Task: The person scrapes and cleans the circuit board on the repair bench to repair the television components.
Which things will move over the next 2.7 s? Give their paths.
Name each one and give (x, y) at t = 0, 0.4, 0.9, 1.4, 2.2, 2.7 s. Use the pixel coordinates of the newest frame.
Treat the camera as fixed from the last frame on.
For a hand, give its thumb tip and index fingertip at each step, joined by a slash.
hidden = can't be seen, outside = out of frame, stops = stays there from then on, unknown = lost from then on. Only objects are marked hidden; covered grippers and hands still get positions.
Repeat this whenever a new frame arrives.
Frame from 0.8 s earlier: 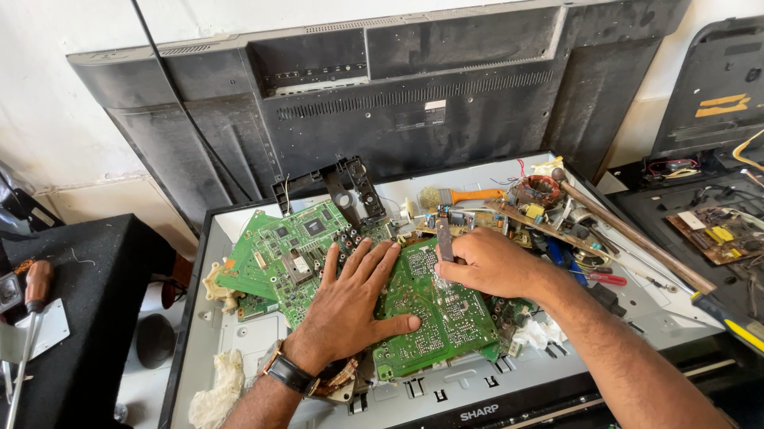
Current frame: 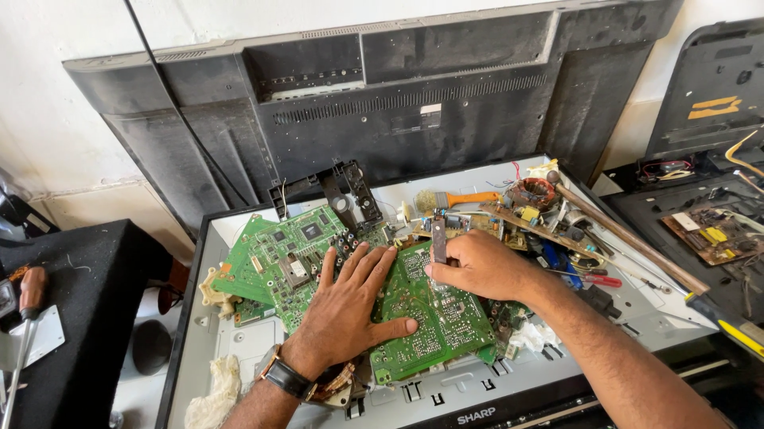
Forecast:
right hand: (425, 272)/(459, 281) (424, 266)/(437, 280) (429, 272)/(460, 283) (431, 278)/(466, 285) (424, 270)/(443, 286) (425, 274)/(446, 289)

